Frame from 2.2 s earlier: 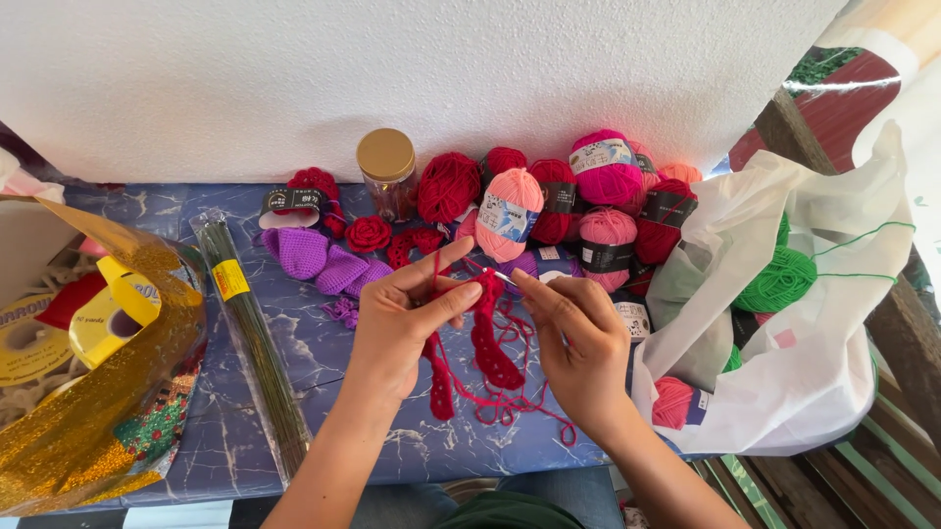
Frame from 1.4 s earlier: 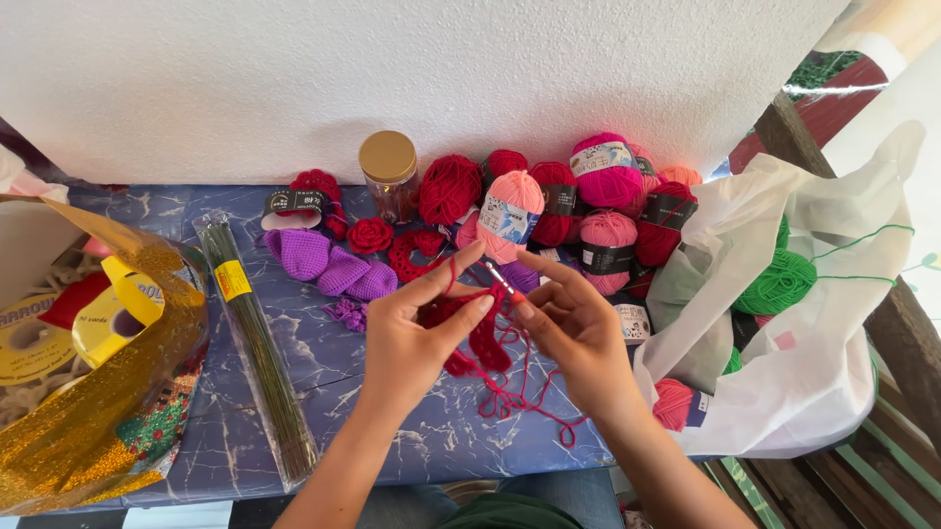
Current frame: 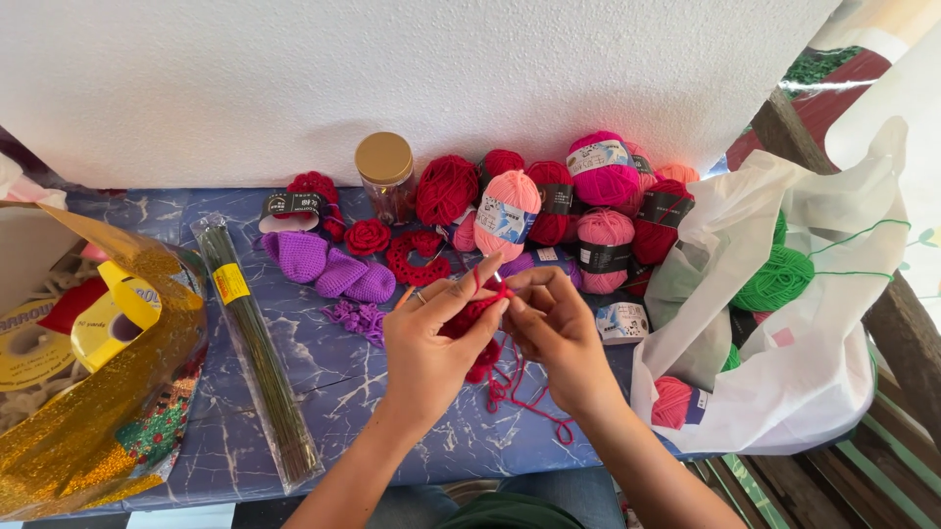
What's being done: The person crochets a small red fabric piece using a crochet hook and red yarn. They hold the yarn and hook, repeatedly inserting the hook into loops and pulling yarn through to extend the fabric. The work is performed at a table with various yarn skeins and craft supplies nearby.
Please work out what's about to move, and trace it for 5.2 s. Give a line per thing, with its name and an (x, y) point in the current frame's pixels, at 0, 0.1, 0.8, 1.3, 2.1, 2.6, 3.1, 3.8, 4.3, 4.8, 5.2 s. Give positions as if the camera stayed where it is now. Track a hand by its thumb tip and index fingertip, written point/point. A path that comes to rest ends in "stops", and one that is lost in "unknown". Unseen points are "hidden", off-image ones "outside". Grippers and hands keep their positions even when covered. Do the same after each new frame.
red-handled crochet hook: (504, 291) (522, 301) (517, 290) (522, 292) (528, 305) (518, 285) (526, 286) (513, 288) (530, 292) (521, 268) (518, 282)
red crocheted strip with trailing yarn: (473, 317) (474, 318) (473, 312) (477, 315) (472, 309) (475, 312) (490, 316) (493, 306) (470, 302) (471, 279) (476, 296)
left hand: (501, 298)/(500, 260) (498, 301)/(497, 264) (494, 293)/(483, 242) (489, 289)/(467, 233) (506, 301)/(512, 258) (493, 304)/(479, 258) (511, 316)/(513, 257) (513, 298)/(522, 266) (484, 289)/(481, 250) (495, 261)/(481, 215) (507, 285)/(510, 249)
right hand: (517, 303)/(513, 287) (514, 306)/(518, 268) (526, 296)/(506, 266) (512, 294)/(523, 269) (521, 308)/(511, 274) (543, 304)/(524, 286) (536, 305)/(527, 275) (521, 299)/(525, 278) (532, 303)/(507, 275) (521, 270)/(502, 239) (518, 286)/(504, 259)

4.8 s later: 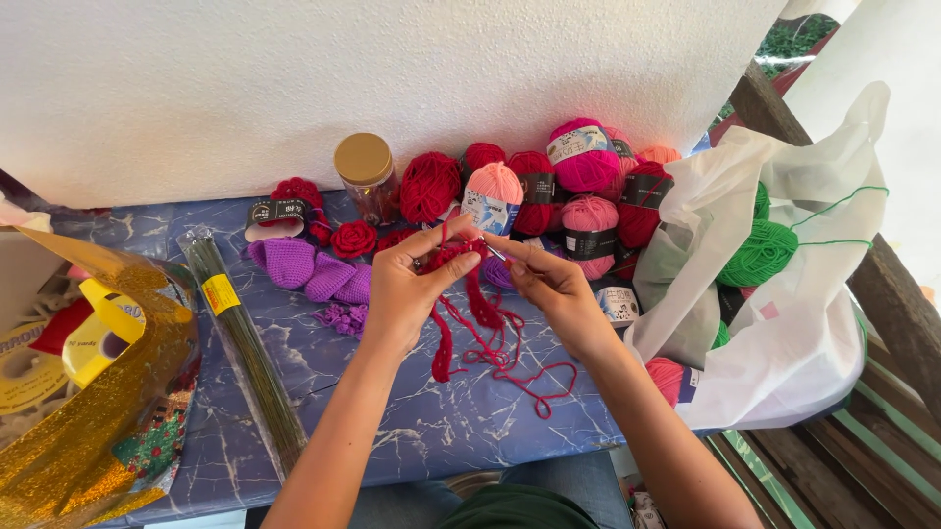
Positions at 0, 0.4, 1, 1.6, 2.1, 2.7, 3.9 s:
red-handled crochet hook: (509, 260) (507, 275) (510, 265) (515, 277) (527, 288) (503, 279) (513, 277)
red crocheted strip with trailing yarn: (459, 275) (466, 291) (464, 290) (470, 303) (464, 299) (453, 309) (457, 291)
left hand: (482, 255)/(464, 210) (497, 278)/(496, 242) (472, 269)/(463, 234) (488, 285)/(480, 239) (489, 287)/(496, 244) (484, 279)/(476, 243) (484, 270)/(470, 231)
right hand: (509, 262)/(488, 232) (508, 278)/(492, 253) (524, 274)/(510, 258) (511, 289)/(520, 248) (534, 297)/(513, 266) (537, 285)/(506, 280) (524, 286)/(495, 260)

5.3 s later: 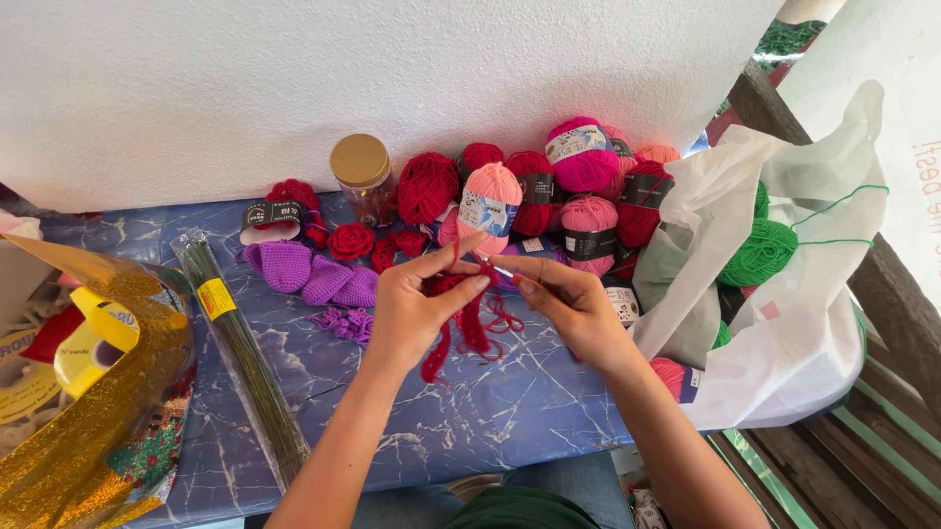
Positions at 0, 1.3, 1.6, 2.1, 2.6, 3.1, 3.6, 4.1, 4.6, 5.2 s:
red crocheted strip with trailing yarn: (462, 301) (477, 290) (468, 297) (478, 311) (460, 299) (466, 302) (464, 305) (454, 300) (473, 302) (475, 305)
left hand: (491, 285)/(477, 235) (490, 291)/(493, 245) (496, 272)/(489, 236) (490, 287)/(494, 240) (488, 283)/(477, 239) (494, 281)/(473, 231) (495, 284)/(502, 262) (477, 274)/(463, 224) (507, 309)/(488, 244) (509, 312)/(493, 257)
right hand: (521, 284)/(498, 259) (526, 286)/(514, 253) (535, 286)/(509, 277) (502, 293)/(510, 259) (524, 290)/(491, 266) (515, 287)/(530, 271) (519, 291)/(503, 249) (533, 277)/(514, 253) (512, 304)/(500, 285) (506, 294)/(504, 290)

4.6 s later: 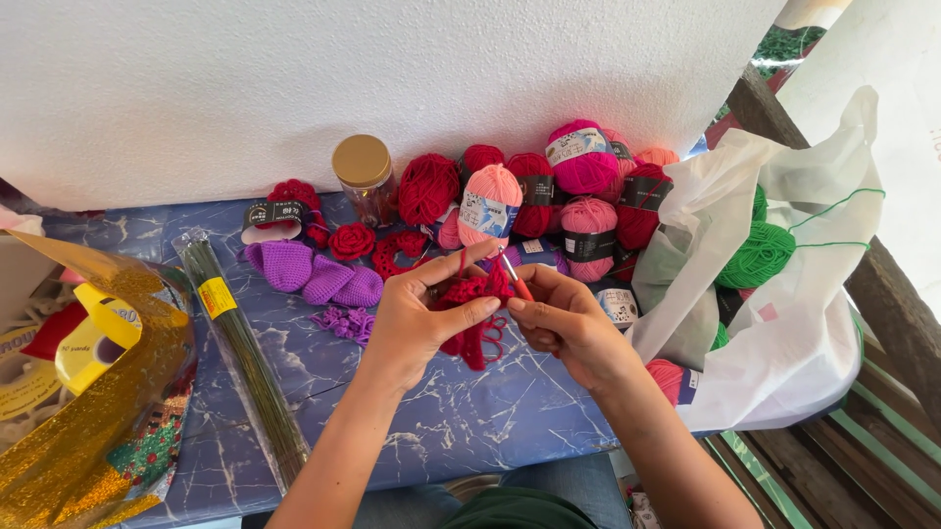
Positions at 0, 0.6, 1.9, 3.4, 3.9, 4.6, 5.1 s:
red-handled crochet hook: (522, 289) (521, 281) (504, 270) (522, 288) (540, 295) (518, 294) (528, 298)
left hand: (507, 311)/(489, 247) (509, 314)/(494, 260) (487, 283)/(481, 238) (488, 285)/(469, 228) (486, 305)/(486, 262) (509, 297)/(502, 236) (493, 300)/(491, 242)
right hand: (513, 306)/(501, 288) (507, 297)/(505, 293) (530, 288)/(505, 278) (519, 293)/(525, 273) (539, 298)/(516, 284) (509, 307)/(503, 298) (513, 313)/(513, 311)

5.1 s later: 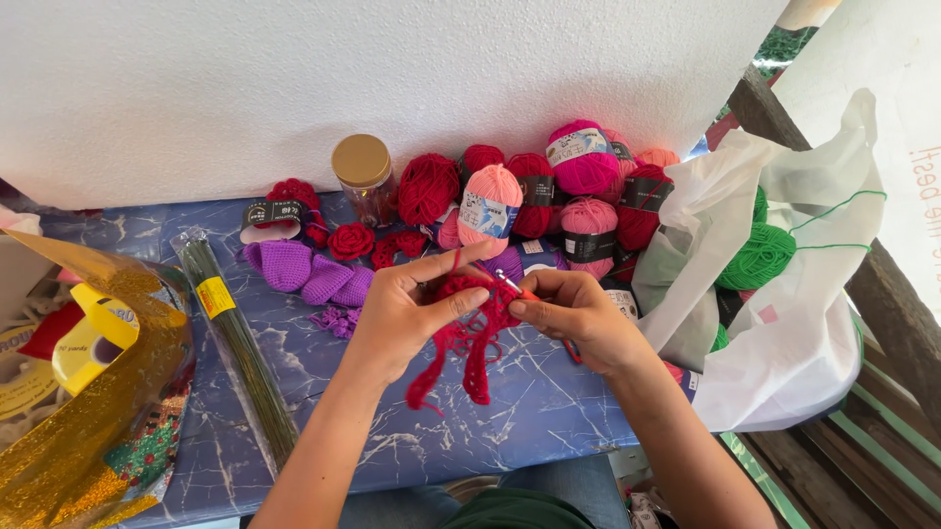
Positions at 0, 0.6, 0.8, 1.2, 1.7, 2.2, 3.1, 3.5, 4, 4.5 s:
red-handled crochet hook: (528, 295) (521, 298) (521, 298) (520, 297) (524, 297) (524, 280) (513, 280) (512, 288) (522, 284) (520, 287)
left hand: (492, 297)/(491, 239) (491, 298)/(486, 239) (487, 294)/(484, 241) (491, 295)/(488, 238) (490, 304)/(480, 233) (485, 290)/(478, 245) (469, 284)/(461, 232) (486, 296)/(472, 242) (484, 286)/(462, 237) (479, 290)/(467, 244)
right hand: (512, 311)/(513, 309) (536, 290)/(503, 278) (535, 291)/(501, 276) (529, 302)/(501, 276) (527, 294)/(500, 273) (531, 289)/(511, 263) (511, 287)/(499, 265) (518, 291)/(493, 269) (511, 287)/(515, 268) (521, 291)/(504, 269)

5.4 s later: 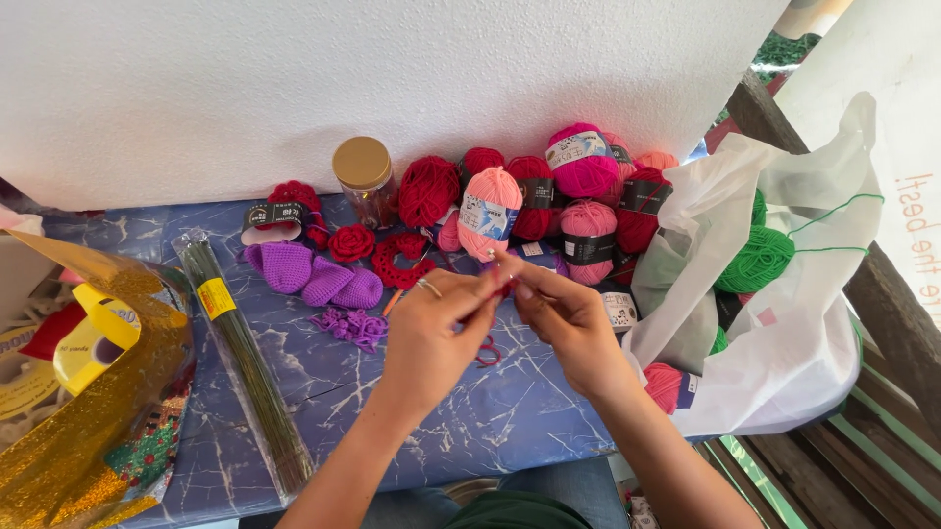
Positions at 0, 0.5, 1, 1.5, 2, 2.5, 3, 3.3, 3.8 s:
red crocheted strip with trailing yarn: (484, 297) (468, 301) (452, 301) (484, 315) (464, 298) (461, 303) (455, 301) (473, 304) (463, 294)
left hand: (500, 295)/(515, 275) (503, 289)/(497, 247) (465, 278)/(459, 233) (492, 304)/(504, 282) (468, 279)/(456, 238) (491, 297)/(479, 246) (476, 281)/(458, 237) (494, 296)/(511, 272) (493, 288)/(482, 245)
right hand: (518, 289)/(499, 262) (533, 287)/(507, 279) (518, 294)/(494, 265) (502, 297)/(485, 282) (531, 286)/(506, 269) (513, 296)/(490, 270) (525, 283)/(508, 270) (511, 296)/(492, 270) (528, 290)/(498, 279)

